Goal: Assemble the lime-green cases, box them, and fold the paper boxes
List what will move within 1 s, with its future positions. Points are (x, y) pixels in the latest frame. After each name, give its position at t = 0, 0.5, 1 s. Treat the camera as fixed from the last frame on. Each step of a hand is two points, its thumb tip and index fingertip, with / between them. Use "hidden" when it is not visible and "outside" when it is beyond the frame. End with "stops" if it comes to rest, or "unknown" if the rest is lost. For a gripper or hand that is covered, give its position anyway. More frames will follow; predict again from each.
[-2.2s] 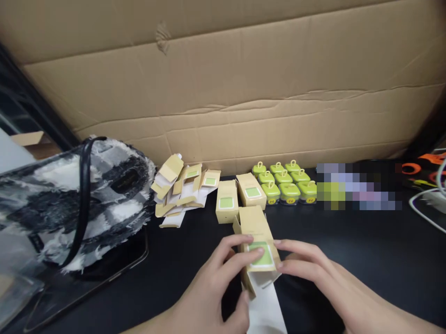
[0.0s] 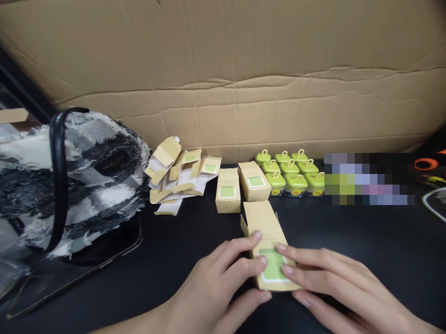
tan paper box with green label: (268, 250) (282, 256) (311, 237)
left hand: (265, 293)/(271, 269) (257, 291)/(264, 245) (173, 146)/(168, 134)

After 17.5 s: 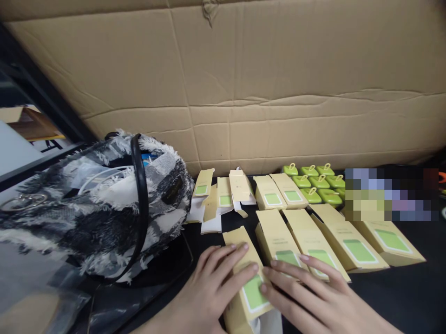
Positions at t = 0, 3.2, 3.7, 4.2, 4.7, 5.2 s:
tan paper box with green label: (248, 283) (247, 261) (251, 251) (251, 217) stops
tan paper box with green label: (203, 186) (203, 186) (203, 186) (199, 184) (216, 186) (322, 235)
left hand: (242, 331)/(255, 269) (238, 296)/(255, 263) (240, 281)/(238, 247) unknown

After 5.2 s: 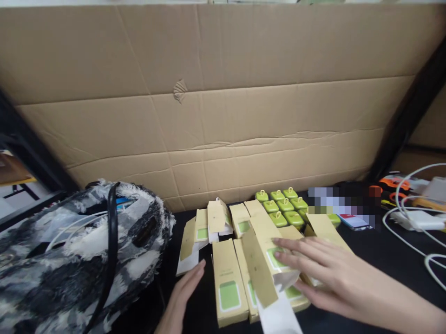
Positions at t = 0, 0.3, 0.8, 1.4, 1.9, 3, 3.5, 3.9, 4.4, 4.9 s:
tan paper box with green label: (268, 260) (267, 254) (268, 249) (271, 256) (270, 254) stops
left hand: (210, 324)/(205, 273) (235, 311)/(244, 260) (270, 310)/(280, 256) (272, 310)/(274, 257) (266, 284)/(271, 258) (264, 304)/(273, 263) (273, 299)/(274, 264) (269, 290)/(274, 266) (266, 281)/(273, 266) (276, 295)/(275, 264)
right hand: (297, 279)/(275, 260) (297, 286)/(275, 261) (299, 317)/(277, 262) (306, 331)/(280, 276) (310, 316)/(291, 304) (311, 295)/(291, 272) (309, 290)/(295, 288) (308, 282)/(292, 272) (301, 273)/(291, 273) (303, 272)/(297, 277)

